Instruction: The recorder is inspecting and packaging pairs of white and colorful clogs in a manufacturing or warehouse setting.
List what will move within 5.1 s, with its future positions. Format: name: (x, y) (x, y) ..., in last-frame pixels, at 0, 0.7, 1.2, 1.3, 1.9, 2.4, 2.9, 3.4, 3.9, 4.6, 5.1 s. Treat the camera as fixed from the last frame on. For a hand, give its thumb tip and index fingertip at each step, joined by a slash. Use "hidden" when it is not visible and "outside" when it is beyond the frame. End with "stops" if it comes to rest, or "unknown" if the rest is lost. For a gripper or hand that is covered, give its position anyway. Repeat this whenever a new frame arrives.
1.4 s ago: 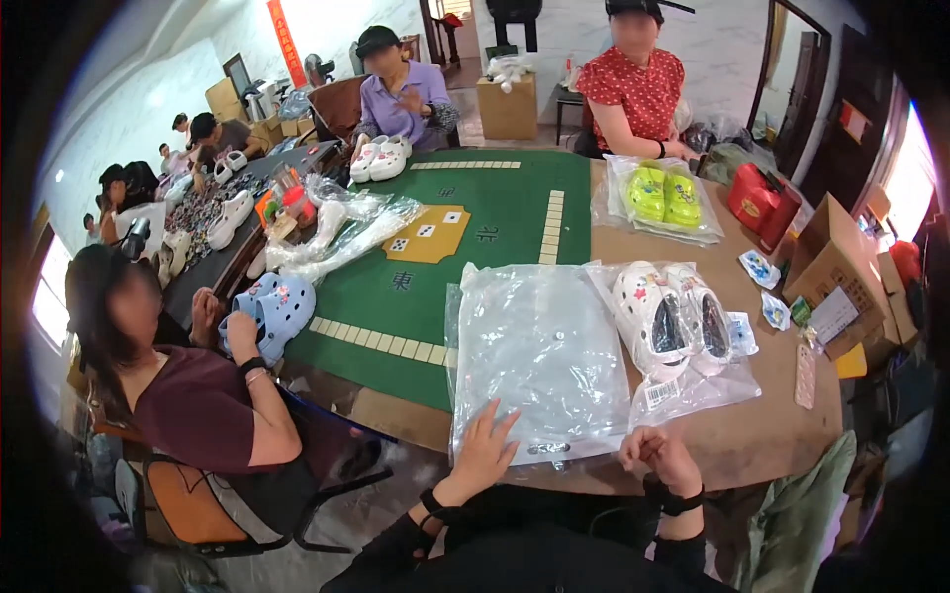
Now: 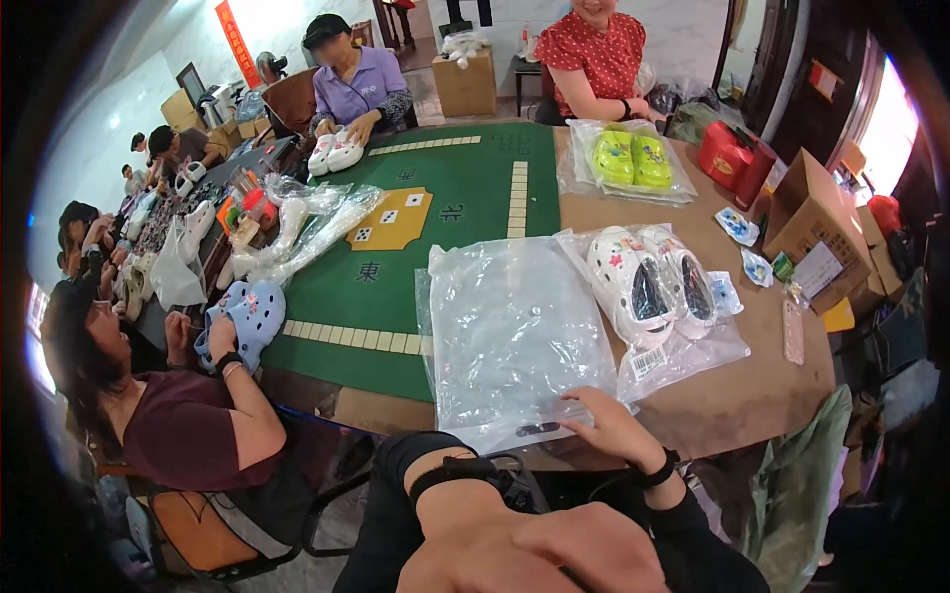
white printed shoe bag in clear plastic: (175, 273) (175, 273) (175, 273) (175, 273) (175, 273) (175, 273) (175, 273) (175, 273) (175, 273) (294, 317) (389, 284)
right hand: (564, 424)/(567, 401) (544, 432)/(551, 403) (529, 426)/(534, 394) (527, 428)/(532, 397) (526, 429)/(524, 399) (533, 429)/(529, 400) (528, 433)/(525, 405) (523, 432)/(522, 404) (528, 430)/(525, 401) (559, 425)/(560, 396) (535, 441)/(550, 367)

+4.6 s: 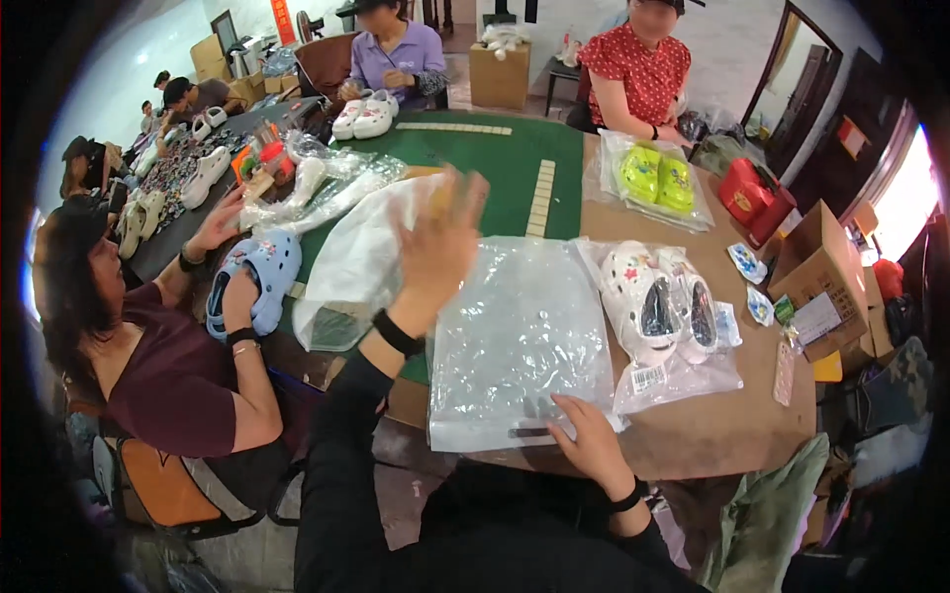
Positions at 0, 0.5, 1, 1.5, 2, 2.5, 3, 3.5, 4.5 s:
white printed shoe bag in clear plastic: (361, 255) (453, 237) (513, 346) (519, 368) (569, 365) (575, 366) (572, 367) (642, 295) (517, 321)
left hand: (471, 242)/(470, 188) (439, 302)/(439, 277) (440, 244)/(428, 209) (419, 235)/(404, 206) (426, 235)/(420, 212) (420, 232)/(411, 212) (421, 231)/(411, 211) (533, 495)/(563, 428) (466, 374)/(482, 372)
right hand: (553, 423)/(559, 394) (532, 434)/(557, 363) (549, 409)/(577, 365) (588, 417)/(616, 373) (611, 435)/(647, 390) (604, 438)/(641, 392) (608, 436)/(643, 389) (538, 426)/(549, 366) (586, 393)/(585, 355)

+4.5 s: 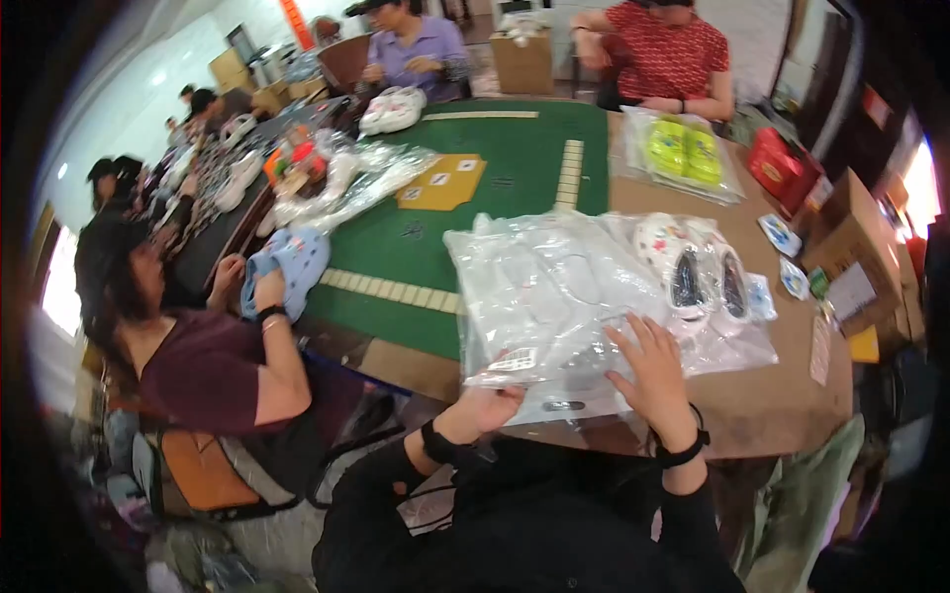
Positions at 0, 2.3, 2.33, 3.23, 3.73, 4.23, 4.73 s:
left hand: (503, 351)/(519, 347) (541, 385)/(544, 357) (541, 385)/(544, 357) (536, 386)/(540, 358) (530, 384)/(535, 355) (493, 363)/(517, 322) (529, 410)/(542, 350)
right hand: (621, 368)/(618, 328) outside outside (579, 546)/outside (573, 540)/(563, 527) (629, 410)/(617, 381) (704, 337)/(683, 342)

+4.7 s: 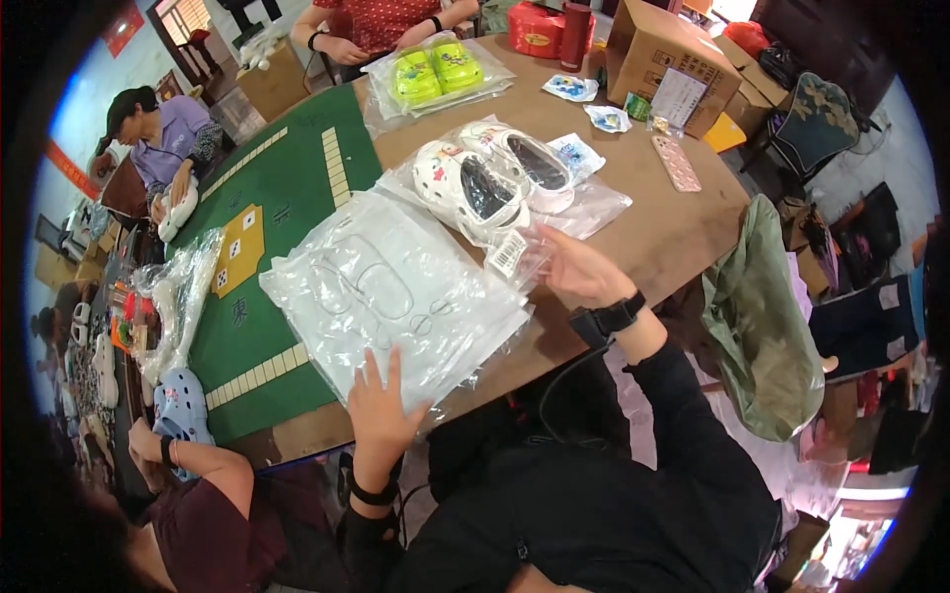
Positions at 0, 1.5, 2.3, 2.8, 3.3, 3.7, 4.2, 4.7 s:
pair of white clogs in clear bag: (497, 185) (405, 261) (414, 278) (418, 284) (419, 285) (422, 274) (426, 266) (417, 264)
left hand: (425, 401)/(393, 346) (420, 360)/(383, 323) (439, 378)/(424, 359) (441, 398)/(416, 370) (432, 407)/(429, 379) (437, 397)/(425, 375) (428, 389)/(424, 364) (425, 396)/(427, 375)
right hand: (534, 232)/(519, 248) (448, 334)/(429, 315) (433, 333)/(419, 309) (467, 350)/(427, 298) (488, 301)/(475, 252) (512, 326)/(480, 283) (477, 352)/(453, 331) (436, 326)/(435, 304)

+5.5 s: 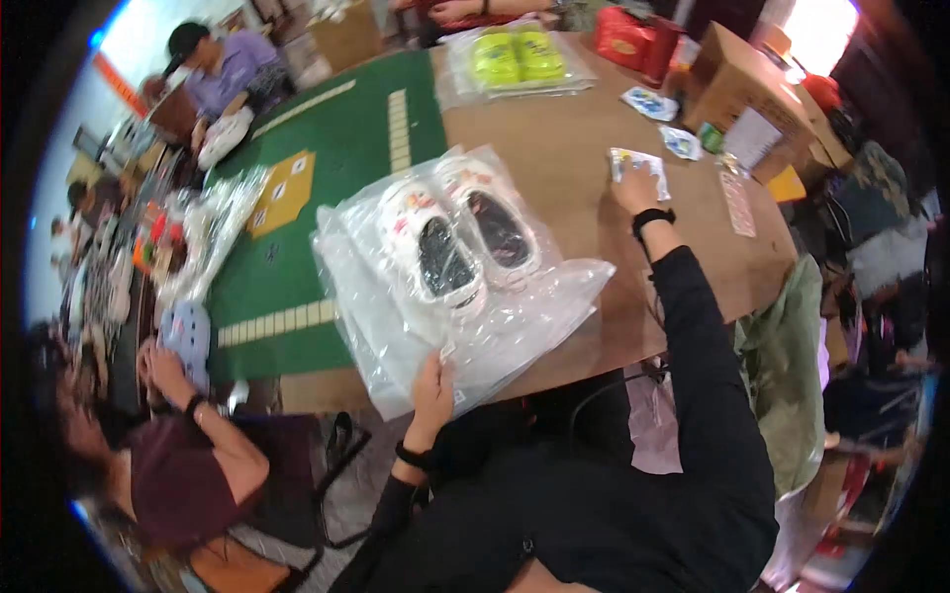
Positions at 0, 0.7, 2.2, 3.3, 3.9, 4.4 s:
pair of white clogs in clear bag: (463, 249) (453, 251) (453, 260) (450, 265) (445, 262) (441, 269)
blue and white packet: (640, 170) (642, 143) stops
left hand: (442, 368)/(438, 354) (434, 368)/(433, 350) (449, 387)/(441, 397) (447, 384)/(436, 401) (440, 386)/(431, 402) (437, 394)/(429, 408)
right hand: (608, 182)/(618, 157) (576, 320)/(556, 318) (463, 337)/(445, 293) (507, 324)/(505, 293) (503, 335)/(511, 323) (497, 354)/(500, 334)

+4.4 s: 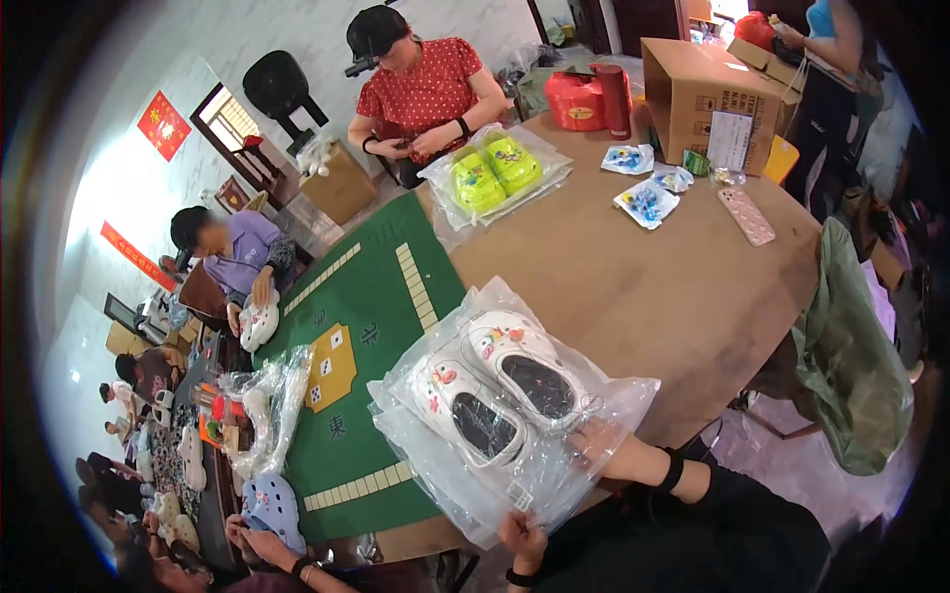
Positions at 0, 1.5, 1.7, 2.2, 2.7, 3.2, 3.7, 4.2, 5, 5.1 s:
pair of white clogs in clear bag: (502, 400) (505, 399) (505, 400) (505, 401) (507, 399) (508, 397) (508, 397) (518, 389) (511, 388) (508, 386)
left hand: (529, 510)/(525, 524) (532, 510)/(528, 524) (532, 510)/(528, 524) (530, 510)/(527, 524) (527, 512)/(531, 513) (533, 507)/(536, 512) (538, 506)/(540, 511) (553, 500)/(547, 514) stops

